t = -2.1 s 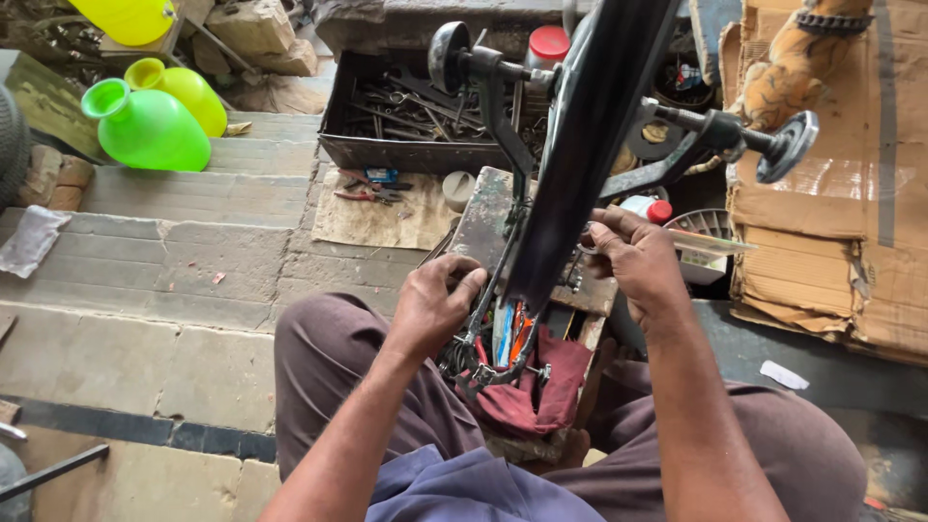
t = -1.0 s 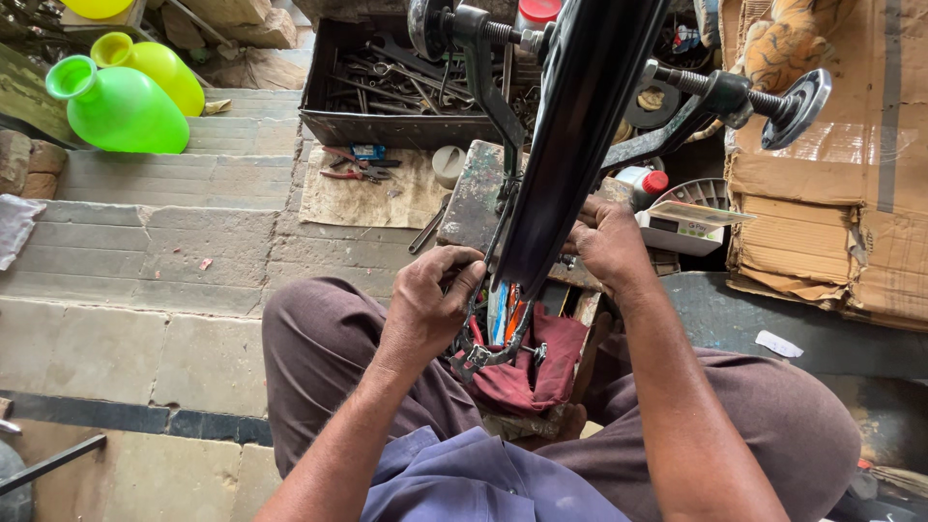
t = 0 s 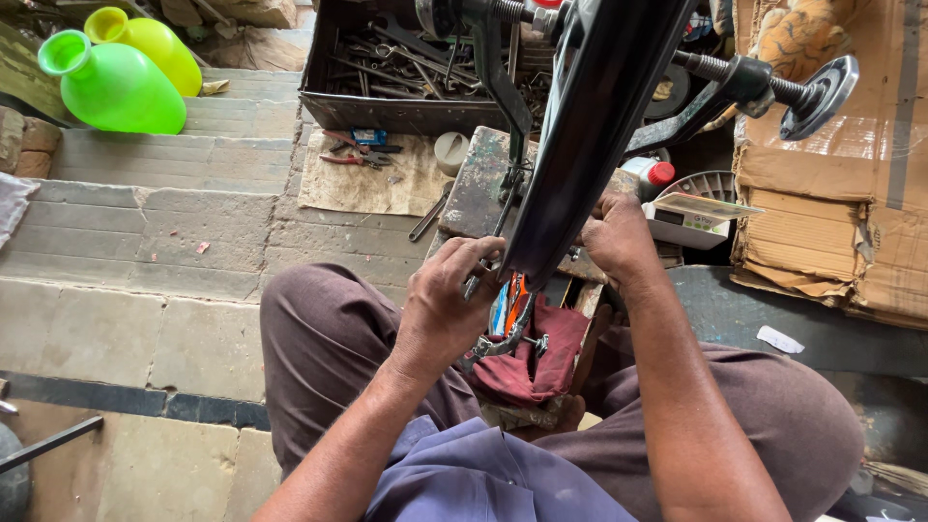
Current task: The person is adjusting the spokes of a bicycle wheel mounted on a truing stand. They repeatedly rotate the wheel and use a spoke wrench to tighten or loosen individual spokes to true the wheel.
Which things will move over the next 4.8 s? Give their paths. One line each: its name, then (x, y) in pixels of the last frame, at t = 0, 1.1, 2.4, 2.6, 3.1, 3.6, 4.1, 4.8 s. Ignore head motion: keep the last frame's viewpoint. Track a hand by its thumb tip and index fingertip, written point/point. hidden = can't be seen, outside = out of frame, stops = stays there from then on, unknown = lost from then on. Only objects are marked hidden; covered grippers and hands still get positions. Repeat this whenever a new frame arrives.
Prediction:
black-rimmed spoked bicycle wheel: (594, 123) (599, 91) (599, 118) (597, 119) (599, 120) (599, 123) (598, 125) (579, 143)
left hand: (498, 272)/(499, 242) (498, 277)/(498, 242) (508, 283)/(506, 249) (511, 285)/(506, 251) (509, 283)/(507, 250) (507, 280)/(508, 251) (505, 279)/(507, 250) (516, 279)/(489, 214)

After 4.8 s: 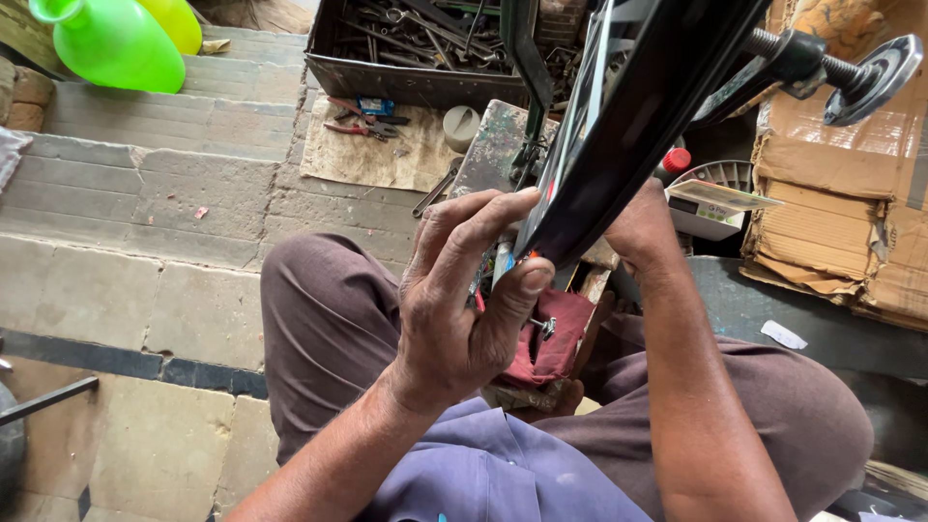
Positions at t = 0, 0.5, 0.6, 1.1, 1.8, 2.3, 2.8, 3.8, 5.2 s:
black-rimmed spoked bicycle wheel: (635, 116) (634, 120) (633, 121) (637, 121) (634, 124) (634, 124) (635, 130) (618, 129) (521, 99)
left hand: (552, 262)/(526, 190) (548, 261)/(523, 205) (546, 259)/(525, 206) (545, 258)/(525, 208) (521, 265)/(523, 222) (524, 269)/(524, 230) (544, 286)/(518, 212) (530, 263)/(529, 231) (554, 160)/(561, 148)

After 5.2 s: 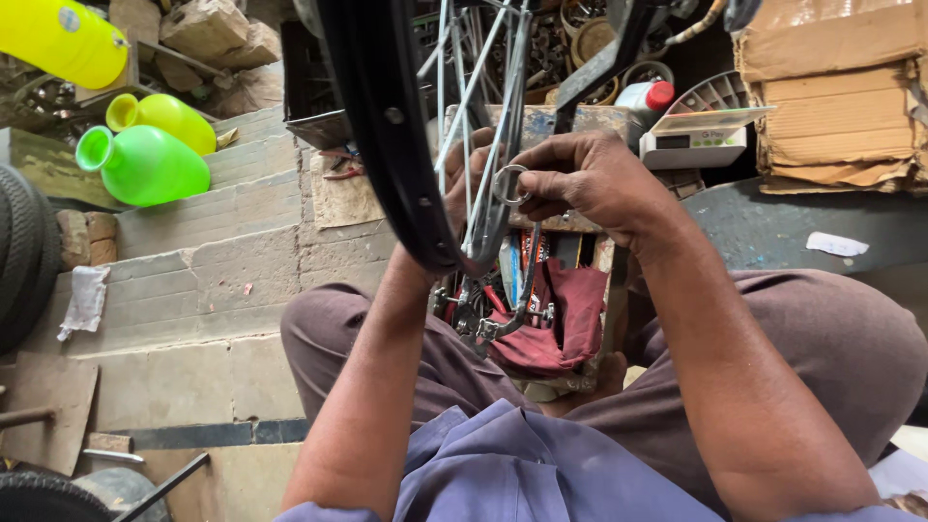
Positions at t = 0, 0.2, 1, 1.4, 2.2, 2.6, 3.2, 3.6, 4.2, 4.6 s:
black-rimmed spoked bicycle wheel: (428, 109) (432, 108) (437, 58) (441, 80) (454, 84) (482, 65) (474, 64) (466, 81) (468, 93) (468, 94)
small round metal spoke wrench: (509, 184) (509, 188) (499, 196) (503, 180) (502, 185) (526, 195) (504, 206) (494, 194) (497, 201) (494, 193)
left hand: (476, 156)/(491, 137) (471, 161)/(485, 142) (479, 174)/(480, 162) (477, 179)/(476, 161) (475, 184)/(480, 178) (480, 204)/(476, 184) (479, 218)/(478, 189) (483, 215)/(475, 200) (486, 211)/(481, 190) (482, 208)/(474, 186)
right hand: (522, 179)/(511, 168) (516, 185)/(503, 168) (498, 210)/(491, 188) (507, 179)/(501, 160) (510, 179)/(499, 166) (530, 191)/(515, 176) (510, 220)/(489, 187) (498, 200)/(490, 176) (497, 219)/(491, 184) (497, 194)/(493, 174)

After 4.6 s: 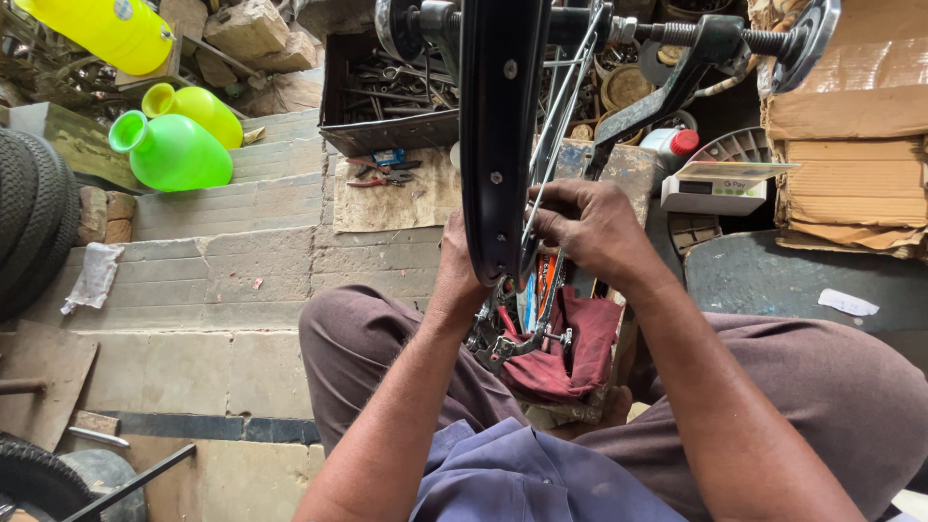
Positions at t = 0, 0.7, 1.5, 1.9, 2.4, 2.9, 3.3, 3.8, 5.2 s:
black-rimmed spoked bicycle wheel: (519, 116) (516, 120) (516, 118) (515, 117) (504, 119) (505, 117) (527, 98) (559, 41) (539, 75)
small round metal spoke wrench: (532, 212) (531, 210) (531, 211) (532, 215) (529, 208) (532, 192) hidden hidden (574, 188)
left hand: (521, 225)/(515, 203) (520, 227)/(519, 208) (522, 228)/(517, 207) (522, 222)/(526, 204) (516, 219)/(511, 188) (519, 229)/(513, 187) (523, 228)/(513, 204) (505, 200)/(513, 193) (520, 206)/(517, 156)
right hand: (535, 213)/(532, 193) (537, 215)/(533, 193) (532, 222)/(528, 196) (536, 222)/(527, 211) (530, 214)/(522, 199) (537, 202)/(529, 185) (536, 217)/(524, 204) (540, 224)/(530, 217) (574, 183)/(576, 165)

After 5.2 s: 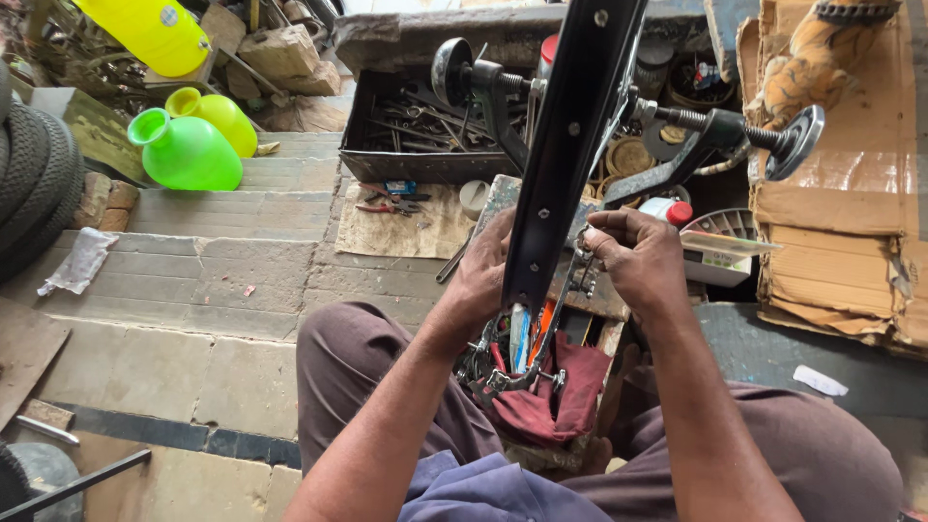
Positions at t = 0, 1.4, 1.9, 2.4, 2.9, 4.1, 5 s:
black-rimmed spoked bicycle wheel: (574, 138) (582, 125) (586, 123) (569, 124) (585, 122) (590, 139) (592, 151)
small round metal spoke wrench: (586, 239) (572, 261) (573, 256) (581, 248) (588, 242) hidden hidden
left hand: (544, 246)/(541, 202) (549, 259)/(550, 240) (549, 260)/(545, 228) (523, 206)/(522, 190) (474, 142)/(566, 113) (498, 283)/(498, 273) (509, 295)/(511, 285)
right hand: (587, 234)/(589, 219) (552, 265)/(545, 241) (561, 256)/(553, 243) (548, 253)/(550, 236) (586, 241)/(588, 229) (580, 242)/(577, 228) (584, 253)/(575, 226)

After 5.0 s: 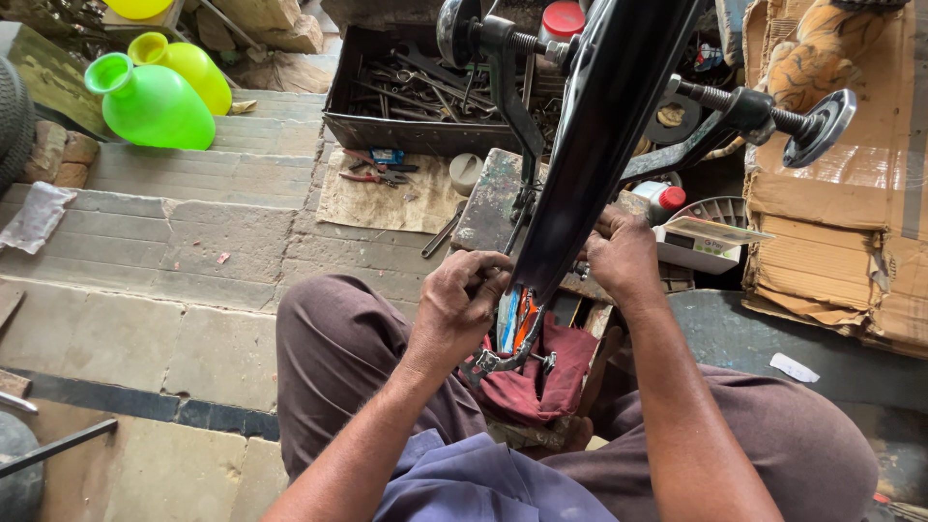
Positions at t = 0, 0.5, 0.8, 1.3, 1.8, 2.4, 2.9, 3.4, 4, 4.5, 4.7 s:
black-rimmed spoked bicycle wheel: (603, 130) (604, 137) (605, 138) (605, 134) (610, 97) (606, 81) (605, 91) (607, 94) (605, 94) (598, 109) (604, 113)
left hand: (506, 278)/(509, 267) (510, 285)/(511, 262) (514, 283)/(513, 259) (517, 286)/(516, 260) (517, 290)/(516, 260) (527, 291)/(522, 268) (522, 293)/(523, 265) (526, 292)/(525, 262) (522, 299)/(523, 264) (542, 307)/(523, 266) (555, 292)/(532, 247)

